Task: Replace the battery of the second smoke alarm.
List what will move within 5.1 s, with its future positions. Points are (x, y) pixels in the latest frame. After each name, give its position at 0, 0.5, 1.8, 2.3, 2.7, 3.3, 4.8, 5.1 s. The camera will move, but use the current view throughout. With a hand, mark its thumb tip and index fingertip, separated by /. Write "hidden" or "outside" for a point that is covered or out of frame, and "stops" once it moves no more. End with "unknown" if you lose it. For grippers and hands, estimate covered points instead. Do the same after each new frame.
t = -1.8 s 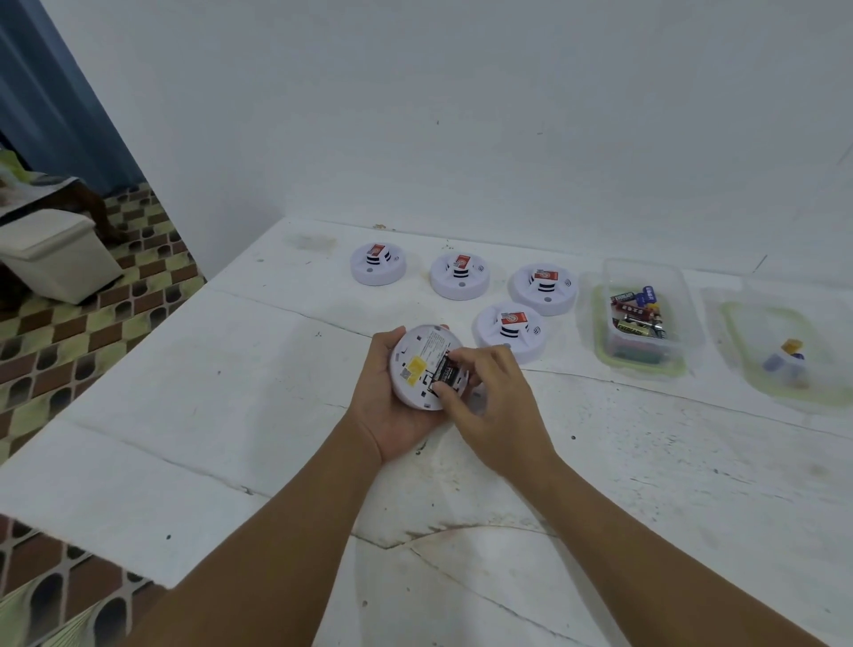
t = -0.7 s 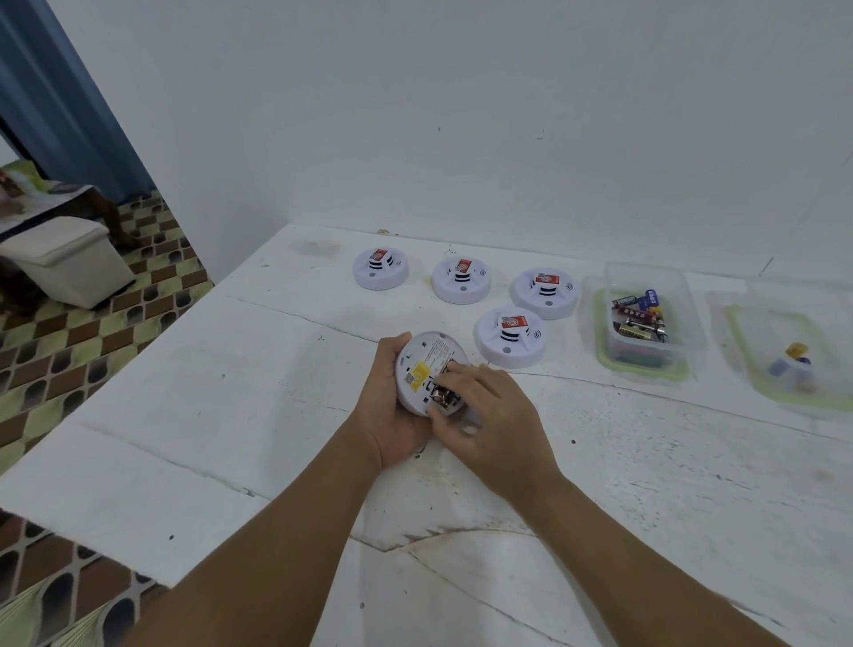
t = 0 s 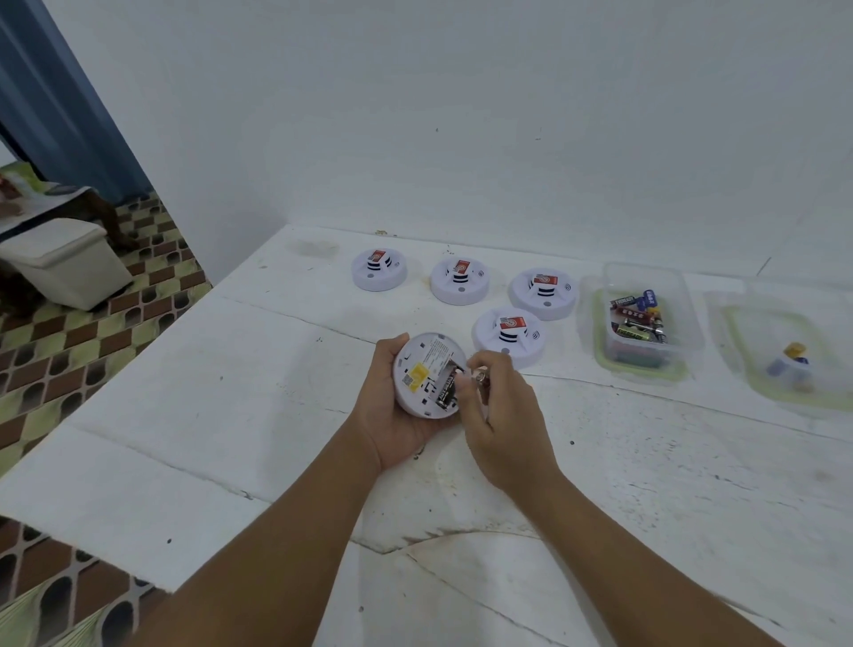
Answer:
white round smoke alarm: (431, 375) (434, 377) (707, 316) (712, 321) (686, 321) (597, 302) (570, 301) (559, 324)
black AA battery: (449, 387) (454, 384) (835, 329) (809, 343) hidden hidden hidden hidden
black AA battery: (478, 378) (470, 385) (810, 320) hidden hidden hidden hidden hidden
left hand: (413, 339)/(451, 349) (418, 341)/(461, 353) (708, 262)/(736, 290) (716, 271)/(737, 293) (688, 271)/(707, 294) (587, 257)/(613, 271) (560, 259)/(588, 273) (551, 280)/(578, 290)
right hand: (461, 375)/(466, 372) (440, 391)/(466, 379) (801, 324)/(812, 313) (801, 345)/(795, 328) (799, 327)/(819, 288) (674, 310)/(663, 301) (623, 256)/(630, 257) (653, 241)/(654, 249)

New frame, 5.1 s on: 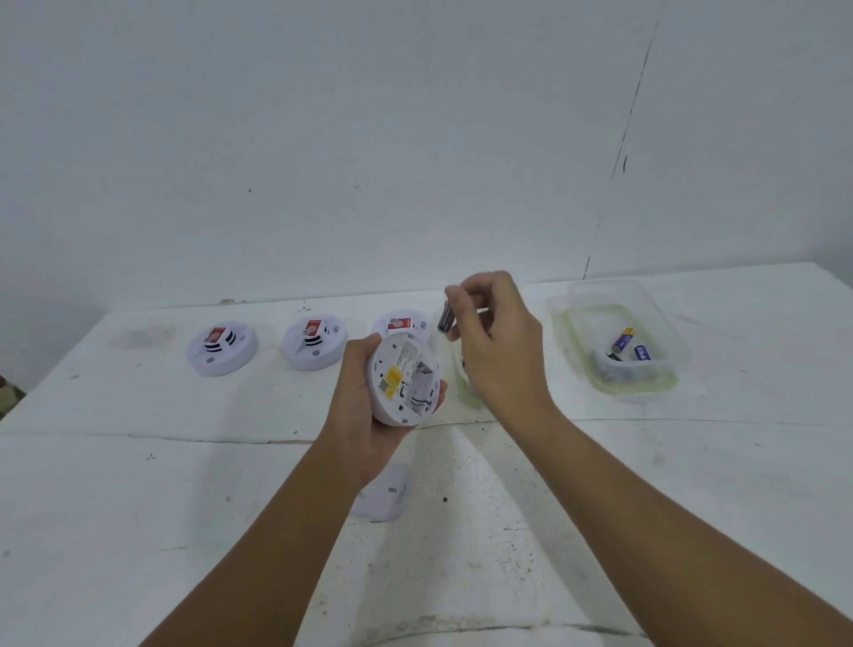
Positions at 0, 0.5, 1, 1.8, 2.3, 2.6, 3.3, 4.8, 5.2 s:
white round smoke alarm: (404, 380) (434, 428) (437, 439) (435, 441) stops
black AA battery: (446, 316) (461, 416) (459, 433) (453, 436) stops
left hand: (384, 338)/(416, 340) (416, 390)/(458, 391) (416, 401)/(460, 404) (416, 402)/(451, 407) (410, 405)/(445, 407) stops
right hand: (459, 287)/(463, 293) (478, 393)/(476, 396) (473, 422)/(473, 412) (472, 433)/(467, 416) (472, 438)/(466, 417) (472, 438)/(466, 414) (460, 449)/(455, 418) (448, 457)/(455, 427) (449, 448)/(463, 422)

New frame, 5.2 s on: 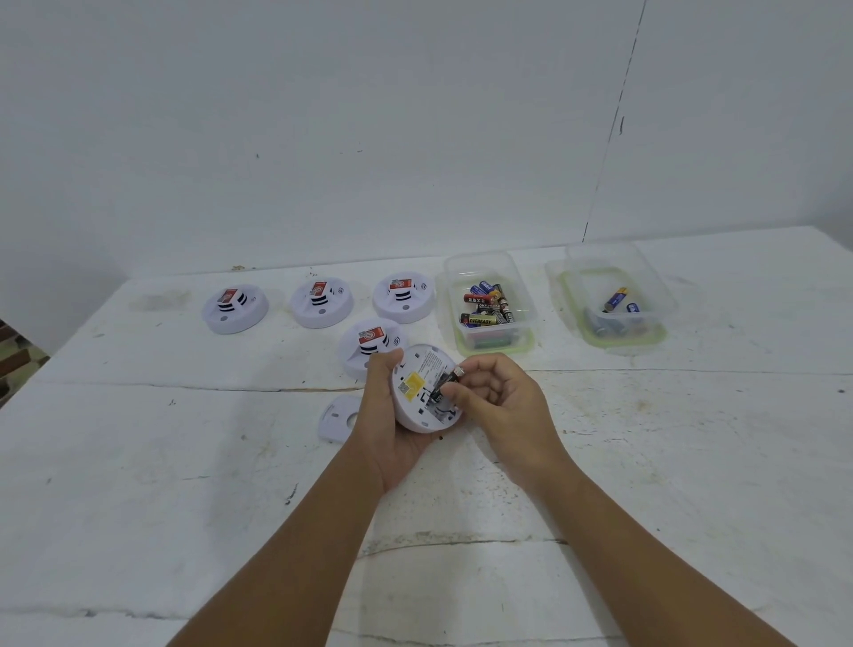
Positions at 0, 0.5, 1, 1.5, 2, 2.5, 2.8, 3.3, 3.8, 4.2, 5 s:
white round smoke alarm: (428, 388) (427, 388) (428, 387) (426, 386) (429, 388) (428, 388) (415, 371) (404, 354) (391, 318) (414, 312) (419, 312)
black AA battery: (445, 384) (445, 383) (449, 385) (440, 386) (440, 390) (440, 392) (427, 377) (415, 358) (400, 323) (422, 318) (426, 318)
left hand: (404, 352)/(442, 359) (404, 353)/(443, 361) (406, 352)/(443, 360) (407, 352)/(444, 364) (410, 353)/(445, 361) (412, 353)/(447, 361) (394, 333)/(441, 343) (392, 313)/(428, 325) (376, 282)/(399, 287) (400, 278)/(423, 286) (405, 277)/(427, 278)
right hand: (444, 388)/(458, 367) (442, 388)/(459, 383) (444, 396)/(459, 392) (433, 407)/(434, 389) (421, 416)/(452, 391) (424, 409)/(442, 406) (410, 396)/(438, 393) (398, 374)/(443, 346) (469, 296)/(465, 300) (496, 285)/(478, 288) (485, 295)/(475, 299)

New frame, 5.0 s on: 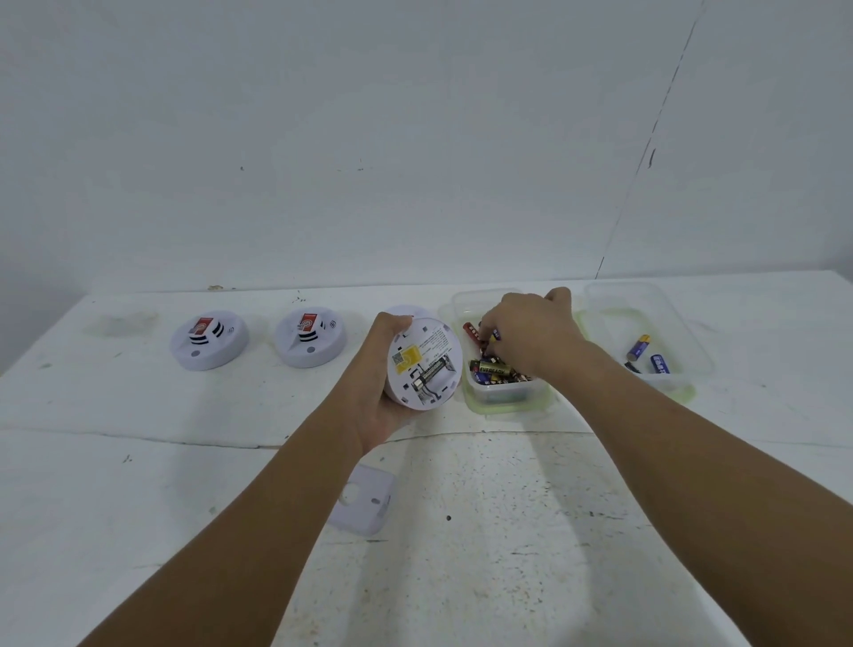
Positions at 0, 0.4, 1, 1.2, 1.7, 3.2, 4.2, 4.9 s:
white round smoke alarm: (425, 363) (424, 364) (413, 395) (412, 422) (431, 458) (437, 456) stops
black AA battery: (433, 370) (432, 371) (424, 402) (424, 425) (440, 463) stops
black AA battery: hidden hidden (438, 355) (453, 408) (469, 461) (486, 457) (470, 469) (475, 465)
left hand: (411, 322)/(435, 323) (414, 324)/(434, 329) (395, 355)/(435, 354) (384, 379)/(435, 385) (400, 417)/(453, 423) (406, 416)/(459, 424) stops
right hand: (496, 337)/(484, 341) (491, 339)/(483, 345) (438, 353)/(440, 317) (453, 411)/(456, 388) (482, 462)/(473, 429) (462, 461)/(477, 447) (482, 457)/(492, 450) (487, 461)/(484, 438)

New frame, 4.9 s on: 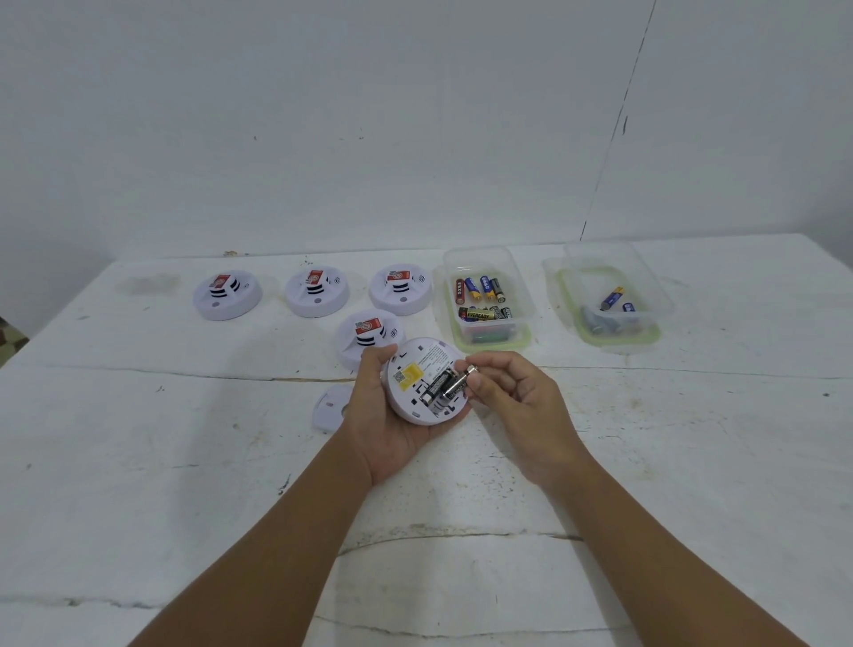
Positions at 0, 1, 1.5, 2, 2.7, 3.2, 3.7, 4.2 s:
white round smoke alarm: (428, 380) (427, 381) (428, 382) (427, 383) (427, 383) (420, 373) (321, 378) (292, 380)
white plastic mounting plate: (333, 408) (333, 408) (333, 408) (333, 408) (333, 408) (333, 408) (333, 408) (311, 434)
black AA battery: (436, 386) (437, 386) (437, 387) (436, 388) (434, 390) (430, 379) (332, 385) (303, 386)
black AA battery: (458, 383) (447, 390) (448, 391) (444, 394) (442, 399) (438, 387) (341, 393) (313, 394)
left hand: (403, 346)/(445, 354) (404, 346)/(447, 353) (404, 346)/(447, 354) (404, 345)/(447, 356) (400, 346)/(442, 360) (392, 337)/(432, 342) (286, 345)/(331, 345) (255, 348)/(297, 347)
right hand: (469, 377)/(467, 362) (467, 384)/(460, 365) (465, 385)/(461, 371) (462, 390)/(463, 382) (449, 399)/(452, 396) (481, 368)/(481, 371) (362, 443)/(372, 392) (342, 439)/(375, 406)

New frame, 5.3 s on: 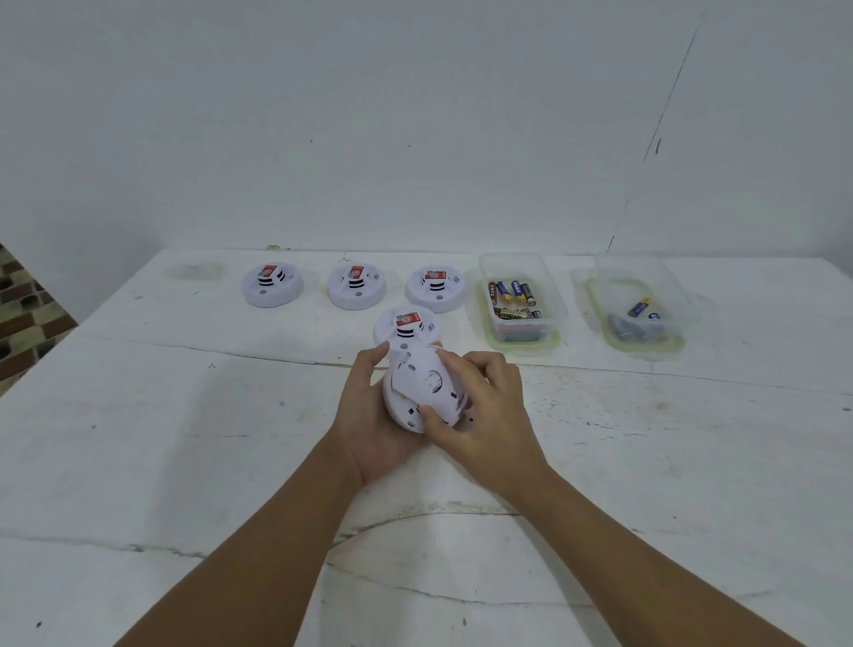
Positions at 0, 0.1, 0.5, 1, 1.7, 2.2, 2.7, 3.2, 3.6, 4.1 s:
white round smoke alarm: (422, 392) (421, 391) (425, 392) (425, 392) (428, 393) (429, 391) (441, 379) (426, 382) (429, 379) (435, 384)
left hand: (395, 349)/(441, 355) (400, 352)/(439, 351) (406, 357)/(443, 356) (408, 360)/(443, 358) (411, 358)/(446, 358) (412, 354)/(448, 361) (416, 334)/(427, 324) (393, 351)/(406, 348) (395, 363)/(408, 353) (398, 366)/(406, 344)
right hand: (425, 409)/(440, 352) (421, 409)/(440, 354) (420, 417)/(435, 362) (415, 418)/(433, 368) (413, 405)/(430, 357) (411, 395)/(442, 360) (457, 363)/(444, 348) (445, 390)/(437, 354) (448, 403)/(454, 346) (433, 421)/(455, 361)

